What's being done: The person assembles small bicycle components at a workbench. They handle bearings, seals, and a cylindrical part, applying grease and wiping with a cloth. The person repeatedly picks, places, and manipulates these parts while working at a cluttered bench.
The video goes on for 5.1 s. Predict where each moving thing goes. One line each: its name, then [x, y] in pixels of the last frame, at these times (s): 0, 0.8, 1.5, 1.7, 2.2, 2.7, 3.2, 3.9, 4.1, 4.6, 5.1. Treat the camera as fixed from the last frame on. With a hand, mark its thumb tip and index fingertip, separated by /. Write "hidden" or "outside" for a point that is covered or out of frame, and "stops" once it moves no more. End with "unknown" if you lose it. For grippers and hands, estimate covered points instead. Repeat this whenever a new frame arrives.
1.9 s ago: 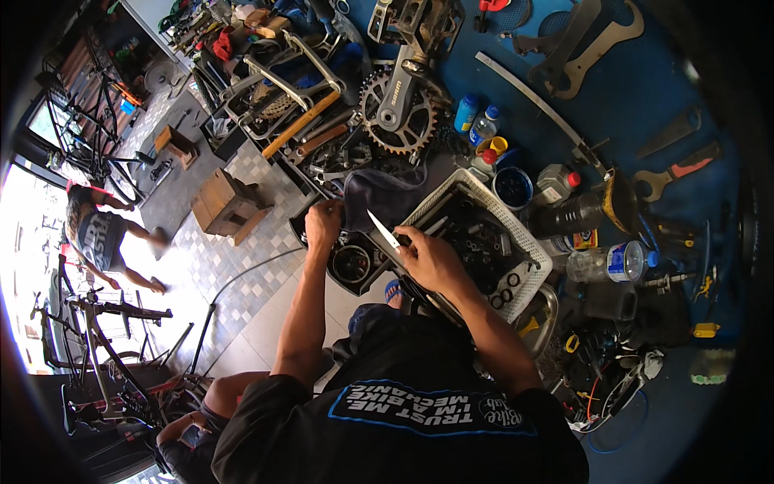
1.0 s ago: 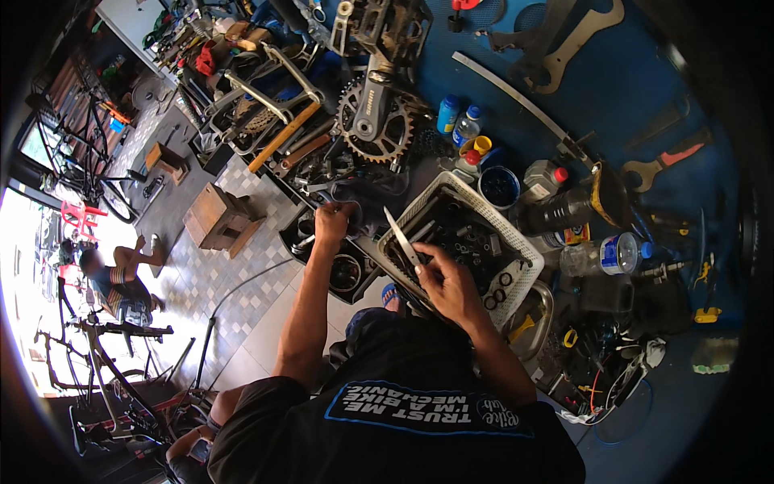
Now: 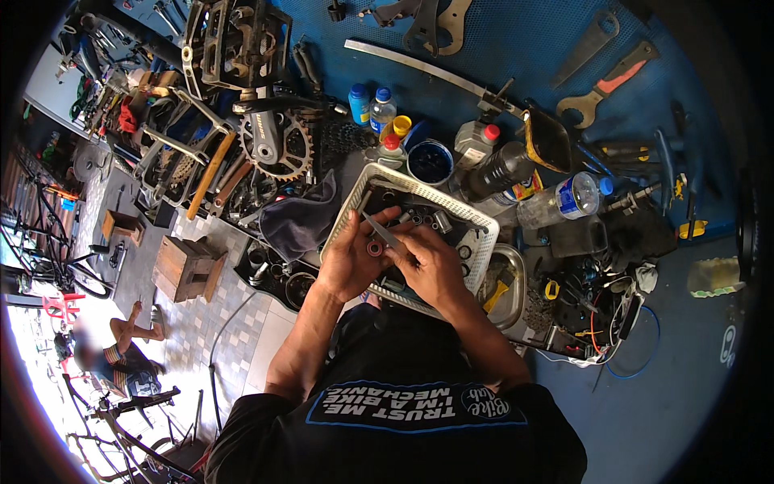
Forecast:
small steel knife: [389, 237] [414, 232] [401, 240] [399, 241] [394, 242] [391, 239] [397, 244] [393, 246] [390, 241] [403, 241] [402, 240]
left hand: [350, 209]/[399, 212] [363, 225]/[376, 225] [357, 228]/[371, 229] [360, 230]/[371, 229] [363, 231]/[375, 230] [359, 226]/[377, 228] [361, 232]/[373, 230] [365, 236]/[374, 233] [364, 232]/[375, 230] [364, 227]/[378, 223] [369, 231]/[378, 226]
right hand: [390, 252]/[393, 233] [424, 250]/[421, 227] [418, 257]/[405, 233] [418, 258]/[404, 235] [416, 261]/[403, 239] [406, 261]/[397, 239] [418, 264]/[406, 239] [414, 264]/[403, 243] [412, 264]/[401, 243] [423, 258]/[412, 237] [426, 256]/[412, 236]

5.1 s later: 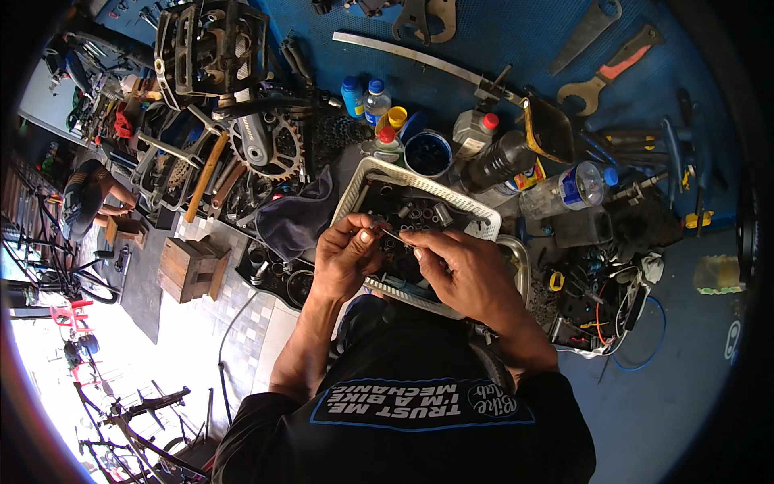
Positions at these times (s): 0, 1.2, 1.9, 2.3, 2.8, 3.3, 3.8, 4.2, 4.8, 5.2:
small steel knife: [398, 238] [388, 228] [412, 217] [424, 209] [424, 206] [420, 212] [415, 218] [411, 223] [392, 232] [391, 233]
small cartridge bearing: [376, 227] [376, 223] [386, 230] [389, 227] [388, 223] [389, 215] [383, 223] [371, 216] [374, 222] [373, 222]
left hand: [365, 230]/[374, 224] [357, 224]/[375, 219] [368, 230]/[381, 225] [375, 232]/[382, 225] [379, 225]/[379, 225] [375, 215]/[385, 210] [369, 221]/[382, 221] [355, 216]/[365, 217] [359, 227]/[363, 221] [361, 230]/[366, 222]
right hand: [424, 255]/[408, 235] [403, 253]/[396, 230] [391, 242]/[401, 215] [394, 231]/[402, 217] [394, 234]/[399, 221] [394, 229]/[400, 217] [400, 238]/[394, 215] [418, 235]/[419, 221] [402, 243]/[394, 224] [401, 245]/[394, 227]

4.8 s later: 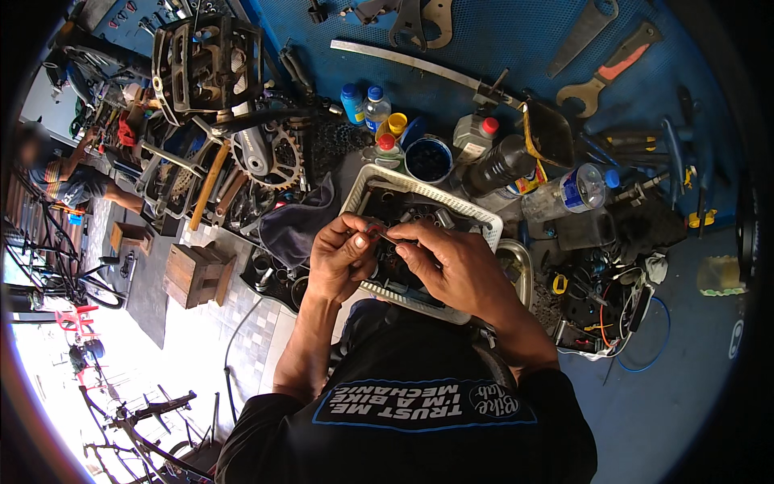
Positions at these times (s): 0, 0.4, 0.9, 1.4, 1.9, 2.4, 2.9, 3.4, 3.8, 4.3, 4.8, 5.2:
small steel knife: [392, 241] [390, 241] [387, 237] [384, 230] [384, 229] [400, 231] [401, 225] hidden hidden hidden hidden hidden
small cartridge bearing: [374, 230] [373, 230] [376, 230] [374, 227] [374, 228] [379, 232] [378, 236] [365, 220] [360, 214] [359, 221] [351, 231] [354, 235]
small cartridge bearing: hidden hidden hidden hidden hidden hidden hidden [368, 248] [367, 241] [356, 245] [347, 251] [351, 251]
red bearing seal ring: hidden hidden hidden [375, 226] [376, 227] [380, 230] [383, 239] [379, 246] [373, 254] hidden hidden hidden
left hand: [359, 236]/[363, 230] [361, 238]/[366, 230] [367, 237]/[371, 231] [364, 228]/[374, 224] [360, 228]/[373, 223] [366, 234]/[372, 227] [373, 239]/[376, 232] [341, 215]/[370, 215] [339, 211]/[364, 216] [340, 221]/[355, 219] [330, 233]/[348, 230] [334, 238]/[348, 233]
right hand: [402, 251]/[393, 232] [401, 253]/[393, 235] [403, 251]/[397, 236] [393, 250]/[387, 234] [399, 249]/[386, 231] [388, 254]/[394, 222] [387, 252]/[395, 226] [387, 262]/[387, 251] [380, 280]/[377, 268] [431, 193]/[435, 169] [426, 192]/[430, 176] [426, 193]/[430, 167]

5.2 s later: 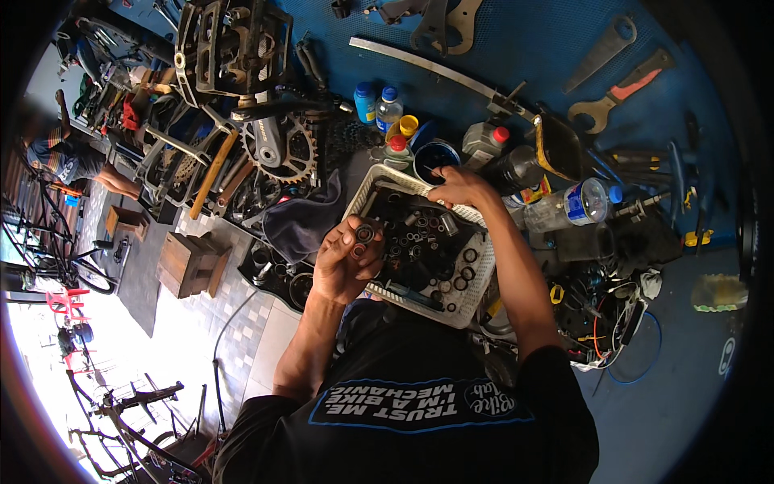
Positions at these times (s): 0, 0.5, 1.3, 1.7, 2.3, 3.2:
small cartridge bearing: [364, 234] [356, 231] [347, 230] [343, 232] [360, 239] [384, 243]
small cartridge bearing: [359, 249] [353, 248] [344, 249] [336, 254] [352, 259] hidden
blue grease syringe: [414, 296] [414, 296] [414, 296] [414, 296] [403, 273] [506, 257]
left hand: [343, 235]/[357, 232] [335, 233]/[352, 219] [327, 230]/[342, 227] [324, 234]/[340, 230] [336, 239]/[355, 235] [363, 254]/[376, 241]
right hand: [432, 196]/[437, 171] [429, 207]/[430, 171] [396, 287]/[403, 263] [410, 271]/[411, 245] [408, 285]/[403, 269] [627, 228]/[555, 284]

